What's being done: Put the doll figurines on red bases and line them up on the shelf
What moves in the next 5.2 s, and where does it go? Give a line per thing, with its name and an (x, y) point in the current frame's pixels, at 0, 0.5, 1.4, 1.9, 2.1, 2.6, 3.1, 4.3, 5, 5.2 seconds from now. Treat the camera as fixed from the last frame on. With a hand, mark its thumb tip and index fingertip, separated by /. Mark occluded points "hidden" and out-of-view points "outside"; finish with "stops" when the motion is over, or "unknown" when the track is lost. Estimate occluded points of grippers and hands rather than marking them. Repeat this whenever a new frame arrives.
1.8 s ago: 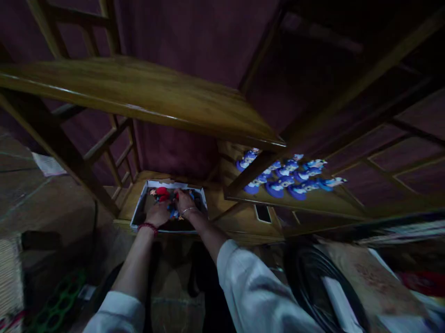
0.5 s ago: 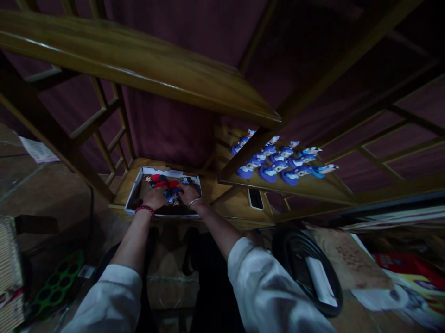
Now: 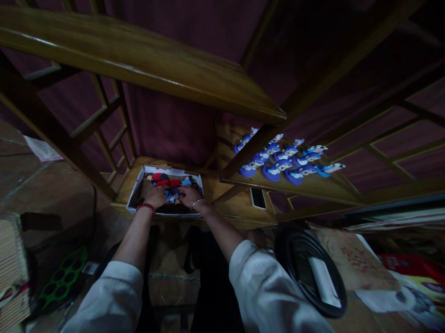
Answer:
small purple-white figurine on a blue base: (174, 197) (174, 194) (175, 188) (176, 190) (176, 189) (177, 187) (179, 184) stops
left hand: (164, 195)/(169, 188) (166, 194)/(173, 189) (170, 189)/(173, 183) (169, 190)/(172, 184) (170, 190)/(174, 185) (175, 188)/(173, 184) (175, 184)/(174, 180) (173, 180)/(173, 180) stops
right hand: (180, 196)/(175, 191) (177, 198)/(177, 193) (180, 191)/(181, 185) (182, 188)/(182, 182) (182, 187)/(181, 180) (180, 187)/(181, 178) (183, 184)/(184, 176) stops

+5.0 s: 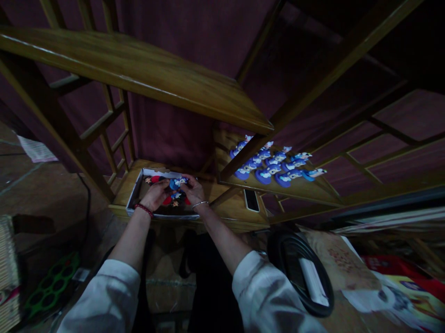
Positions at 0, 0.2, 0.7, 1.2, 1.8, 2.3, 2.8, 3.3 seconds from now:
right hand: (181, 184)/(181, 176) (181, 185)/(181, 177) (180, 185)/(180, 177) (180, 186)/(177, 176) (178, 186)/(172, 177) (178, 185)/(171, 179) stops

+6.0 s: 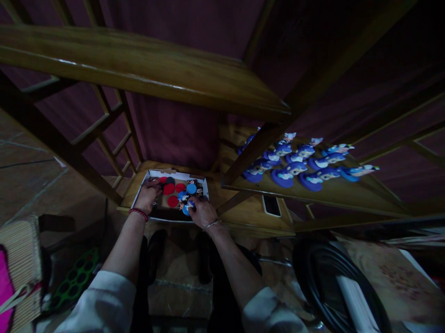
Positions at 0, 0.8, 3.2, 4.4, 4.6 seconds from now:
small purple-white figurine on a blue base: (188, 207) (188, 207) (191, 200) (198, 228) (197, 231)
left hand: (161, 187)/(161, 182) (185, 203)/(192, 198) (186, 200)/(189, 199) (194, 236)/(190, 228) (193, 240)/(190, 231)
right hand: (190, 208)/(189, 201) (191, 208)/(190, 201) (193, 202)/(193, 193) (202, 226)/(196, 215) (202, 230)/(195, 220)

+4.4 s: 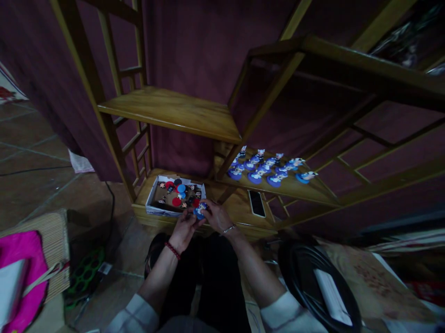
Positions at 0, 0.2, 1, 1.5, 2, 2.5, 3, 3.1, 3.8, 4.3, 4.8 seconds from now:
small purple-white figurine on a blue base: (200, 212) (199, 213) (202, 214) (207, 218) (216, 217) (236, 213) (257, 216) (259, 216) (270, 217) (280, 218) (296, 218)
left hand: (197, 215)/(194, 212) (197, 217)/(194, 213) (200, 220)/(198, 212) (205, 224)/(204, 216) (213, 224)/(211, 213) (232, 223)/(230, 212) (258, 227)/(252, 216) (260, 226)/(255, 216) (272, 228)/(268, 219) (277, 228)/(275, 219) (287, 231)/(292, 219)
right hand: (202, 211)/(198, 204) (202, 213)/(198, 206) (206, 216)/(201, 203) (211, 218)/(205, 208) (219, 221)/(219, 198) (234, 226)/(236, 205) (254, 227)/(255, 209) (258, 227)/(258, 209) (269, 229)/(267, 211) (281, 230)/(276, 218) (295, 230)/(291, 213)

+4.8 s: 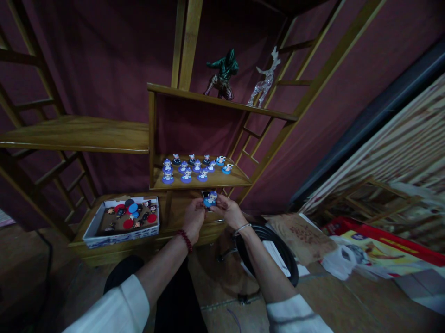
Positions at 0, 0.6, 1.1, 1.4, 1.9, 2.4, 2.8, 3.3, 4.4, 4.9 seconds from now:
small purple-white figurine on a blue base: (210, 200) (221, 192) (225, 183) (223, 177) (220, 175) stops
left hand: (205, 212)/(208, 201) (214, 206)/(219, 195) (222, 205)/(229, 188) (222, 199)/(230, 185) (219, 196)/(225, 181) (221, 195)/(221, 182) (223, 199)/(221, 183) (221, 198)/(221, 183) stops
right hand: (210, 209)/(209, 197) (221, 201)/(220, 189) (224, 190)/(224, 180) (223, 184)/(222, 174) (219, 181)/(218, 169) (218, 180)/(217, 171) (218, 181)/(216, 172) (218, 180)/(217, 176) (217, 178)/(213, 168) (216, 178)/(212, 169)

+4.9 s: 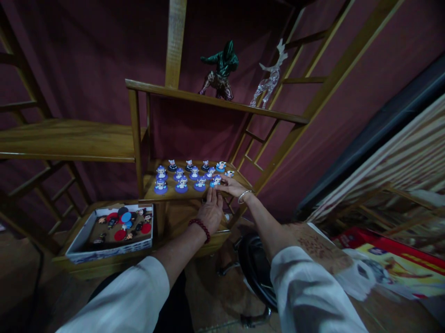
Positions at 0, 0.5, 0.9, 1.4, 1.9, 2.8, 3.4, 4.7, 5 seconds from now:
left hand: (216, 212)/(220, 196) (217, 214)/(221, 196) (216, 215)/(220, 196) (216, 218)/(220, 196) (216, 216)/(220, 196) (215, 215)/(220, 196) (214, 215)/(221, 196) (209, 226)/(217, 211) (192, 229)/(197, 221)
right hand: (214, 187)/(210, 176) (215, 187)/(211, 178) (214, 187)/(211, 179) (215, 188)/(212, 181) (215, 188)/(214, 184) (220, 188)/(214, 182) (220, 188)/(213, 181) (222, 208)/(219, 204) (195, 222)/(188, 223)

